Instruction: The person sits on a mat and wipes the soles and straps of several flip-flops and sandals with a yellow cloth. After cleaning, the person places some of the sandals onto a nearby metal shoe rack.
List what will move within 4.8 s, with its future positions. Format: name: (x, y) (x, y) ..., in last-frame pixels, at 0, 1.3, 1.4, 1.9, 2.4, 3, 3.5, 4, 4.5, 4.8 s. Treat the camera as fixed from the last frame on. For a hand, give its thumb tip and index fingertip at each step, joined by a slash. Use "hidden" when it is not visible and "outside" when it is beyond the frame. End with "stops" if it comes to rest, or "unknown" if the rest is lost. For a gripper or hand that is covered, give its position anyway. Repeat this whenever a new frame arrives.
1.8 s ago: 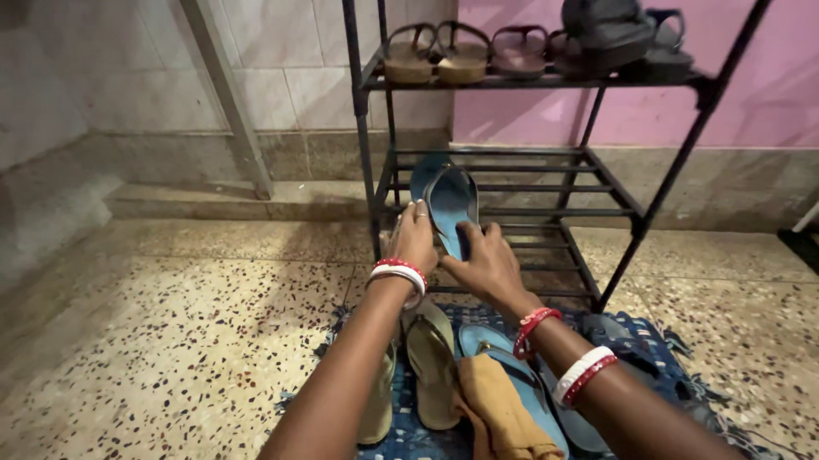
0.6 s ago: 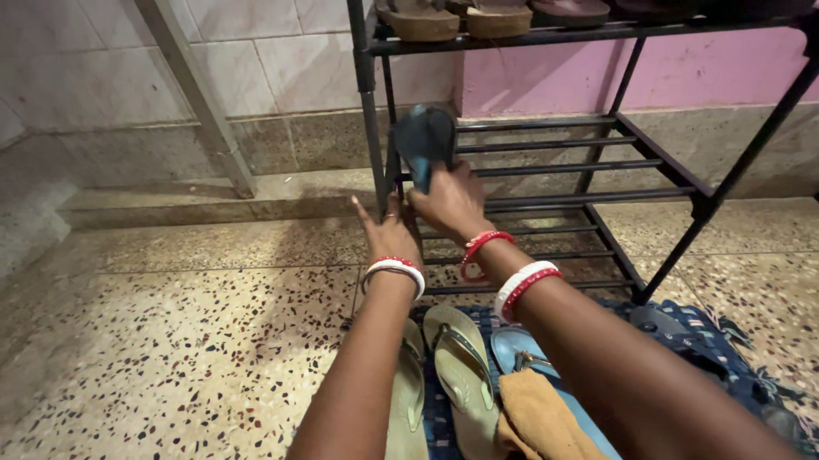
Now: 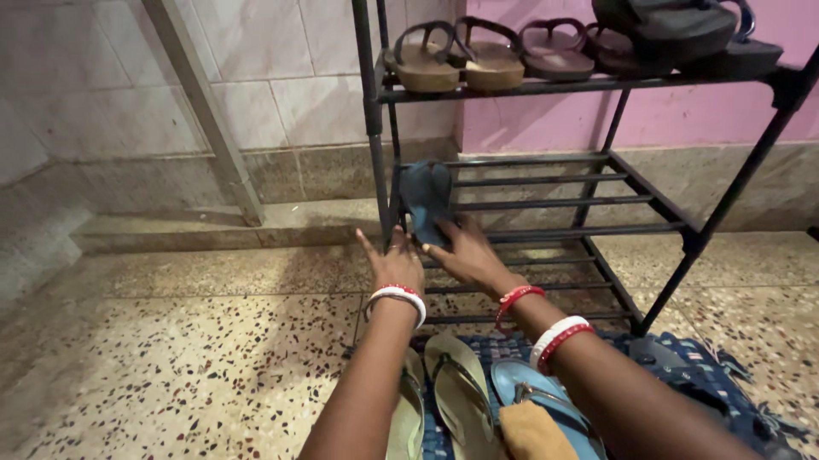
blue flip-flop: (548, 411) (548, 411) (548, 411) (548, 411) (548, 411) (548, 411) (568, 449) outside stops
yellow cloth: (535, 434) (535, 434) (535, 434) (535, 434) (535, 434) (535, 434) outside outside outside outside
left hand: (409, 255)/(404, 230) (438, 336)/(422, 265) (446, 341)/(429, 269) (501, 373)/(482, 302) (562, 452)/(546, 377) outside/(544, 429) (524, 435)/(520, 414) (536, 370)/(520, 350) (580, 387)/(553, 379) (555, 391)/(528, 382)
right hand: (426, 249)/(439, 217) (457, 282)/(464, 229) (463, 289)/(471, 233) (504, 318)/(516, 259) (561, 398)/(571, 339) (576, 446)/(565, 398) (581, 426)/(574, 405) (572, 385)/(544, 379) (601, 359)/(590, 331) (587, 395)/(599, 341)

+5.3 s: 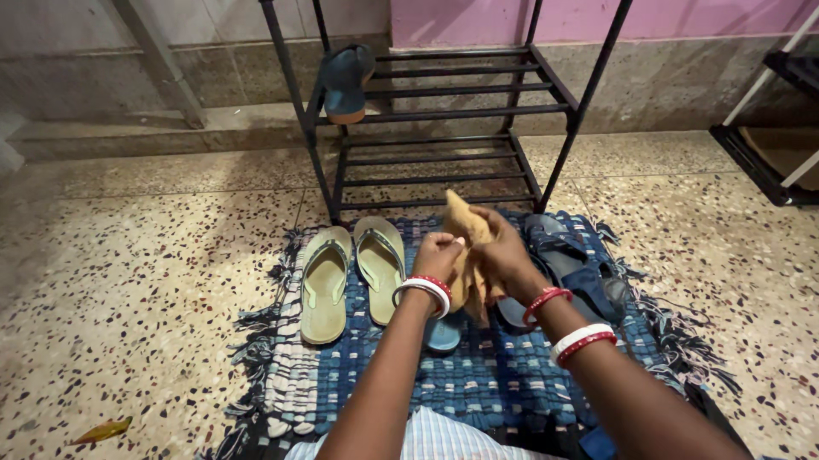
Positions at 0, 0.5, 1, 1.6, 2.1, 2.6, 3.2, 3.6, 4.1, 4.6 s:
blue flip-flop: (443, 322) (443, 322) (440, 302) (424, 284) (416, 285) (423, 288) (416, 294) (395, 281) (390, 301) (385, 295)
yellow cloth: (470, 249) (475, 244) (451, 261) (476, 246) (481, 259) (451, 262) (435, 254) (478, 228) (440, 253) (429, 247)
left hand: (462, 240)/(454, 240) (462, 250)/(456, 252) (458, 307)/(440, 273) (443, 311)/(437, 269) (421, 302)/(431, 268) (427, 302)/(424, 269) (411, 284)/(414, 279) (391, 248)/(399, 233) (406, 279)/(405, 262) (399, 291)/(394, 267)
right hand: (472, 250)/(470, 210) (469, 256)/(478, 215) (459, 285)/(450, 246) (480, 263)/(476, 224) (494, 284)/(477, 253) (471, 300)/(445, 265) (462, 298)/(434, 255) (501, 271)/(476, 234) (466, 289)/(434, 263) (457, 288)/(426, 257)

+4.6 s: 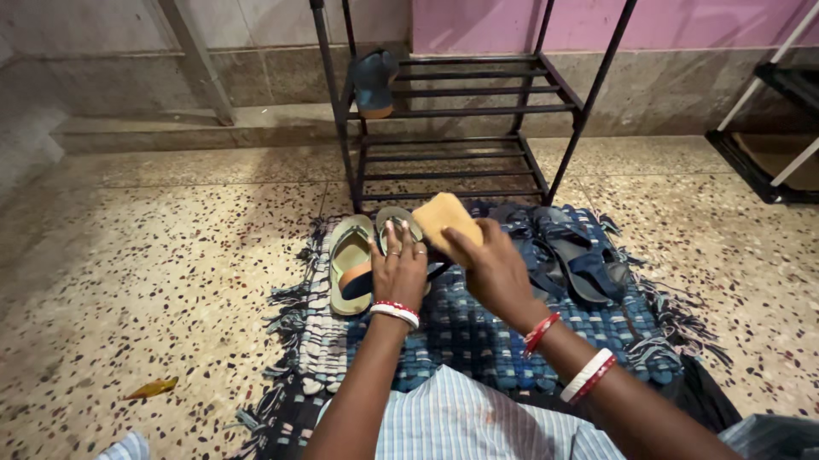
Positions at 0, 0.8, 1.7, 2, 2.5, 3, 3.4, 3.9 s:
yellow cloth: (448, 225) (445, 232) (498, 222) (438, 228) (492, 221) (467, 230) (440, 218) (503, 221)
left hand: (418, 268)/(414, 247) (415, 253)/(416, 237) (406, 248)/(410, 232) (401, 249)/(404, 232) (396, 244)/(400, 227) (393, 248)/(403, 232) (402, 247)/(406, 227) (400, 246)/(409, 233)
right hand: (473, 259)/(447, 231) (471, 272)/(442, 239) (507, 260)/(494, 222) (465, 271)/(438, 232) (494, 258)/(489, 220) (488, 267)/(461, 233) (466, 270)/(440, 225) (510, 260)/(499, 219)

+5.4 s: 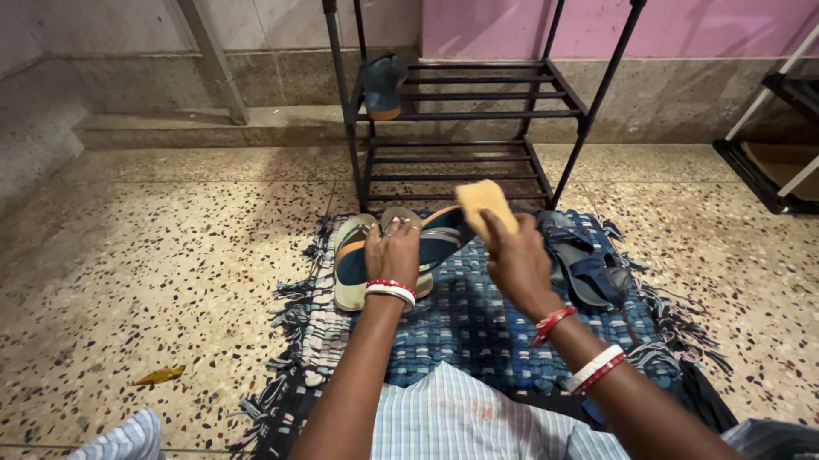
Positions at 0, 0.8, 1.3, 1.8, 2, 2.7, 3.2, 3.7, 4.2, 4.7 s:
blue flip-flop: (415, 248) (413, 256) (411, 247) (404, 244) (404, 243) (409, 247) (396, 244) (408, 253) (405, 252) (412, 249)
yellow cloth: (486, 211) (454, 208) (485, 209) (481, 223) (485, 207) (494, 212) (450, 243) (475, 227) (472, 234) (460, 243)
left hand: (411, 236)/(414, 224) (412, 237)/(417, 233) (444, 251)/(406, 230) (433, 260)/(398, 215) (433, 260)/(403, 215) (434, 263)/(408, 225) (423, 256)/(397, 218) (431, 271)/(418, 223) (427, 267)/(409, 226) (435, 269)/(415, 224)
right hand: (497, 258)/(485, 212) (472, 260)/(454, 213) (495, 254)/(484, 206) (498, 256)/(475, 223) (497, 256)/(484, 211) (498, 247)/(491, 220) (464, 264)/(439, 255) (493, 254)/(469, 237) (479, 259)/(457, 247) (483, 263)/(458, 245)

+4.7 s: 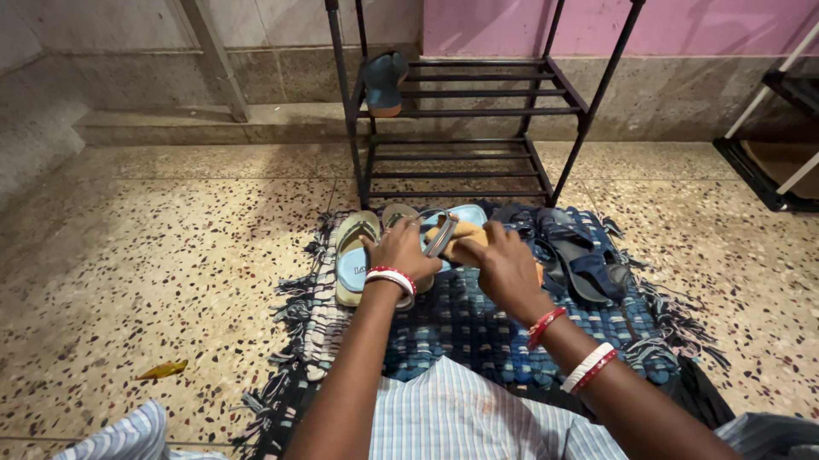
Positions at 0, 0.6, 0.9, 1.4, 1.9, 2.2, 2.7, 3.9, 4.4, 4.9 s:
blue flip-flop: (412, 247) (403, 245) (403, 252) (411, 251) (410, 250) (407, 249) (418, 221) (456, 269) (430, 241) (428, 233)
yellow cloth: (461, 240) (472, 227) (452, 216) (488, 222) (461, 221) (477, 210) (470, 237) (469, 222) (447, 223) (448, 216)
left hand: (436, 266)/(416, 221) (428, 256)/(405, 226) (430, 256)/(404, 223) (434, 264)/(412, 225) (429, 266)/(415, 218) (428, 264)/(411, 215) (432, 245)/(405, 209) (433, 283)/(442, 265) (431, 257)/(429, 238) (421, 246)/(416, 233)
right hand: (483, 260)/(458, 243) (495, 253)/(475, 233) (477, 248)/(454, 223) (502, 254)/(487, 231) (484, 254)/(459, 229) (495, 257)/(480, 220) (488, 263)/(469, 239) (487, 254)/(477, 215) (448, 260)/(452, 230) (467, 251)/(452, 219)

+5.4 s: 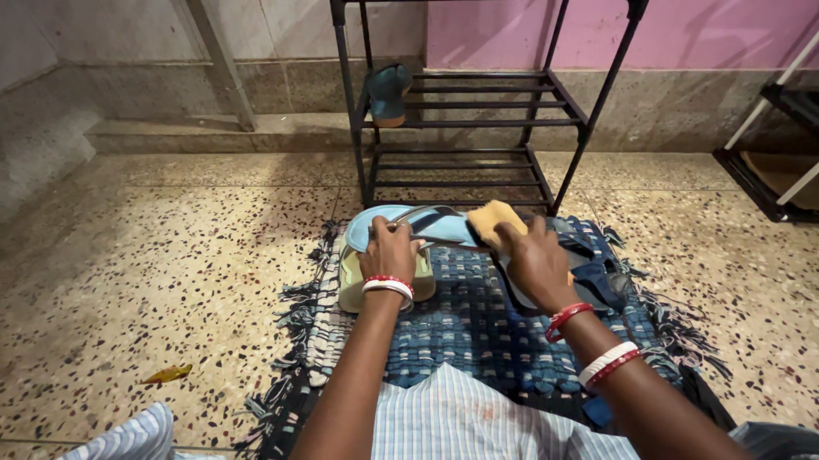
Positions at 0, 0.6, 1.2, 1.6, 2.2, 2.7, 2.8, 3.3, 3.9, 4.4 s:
blue flip-flop: (425, 230) (423, 232) (427, 242) (426, 246) (436, 250) (433, 242) stops
yellow cloth: (496, 225) (482, 225) (449, 237) (450, 220) (490, 216) (471, 237) (488, 234) (460, 233) (439, 236) (473, 237)
left hand: (421, 243)/(407, 234) (419, 240)/(402, 237) (411, 252)/(403, 235) (418, 253)/(403, 238) (425, 259)/(410, 256) (431, 260)/(421, 249) (430, 259)/(416, 237) (424, 258)/(410, 229) (416, 248)/(401, 225) (431, 258)/(402, 229)
right hand: (500, 244)/(497, 228) (500, 257)/(480, 232) (469, 273)/(449, 249) (475, 256)/(452, 229) (497, 251)/(489, 220) (494, 272)/(472, 237) (505, 264)/(487, 232) (481, 272)/(457, 239) (463, 281)/(440, 247) (489, 265)/(464, 250)

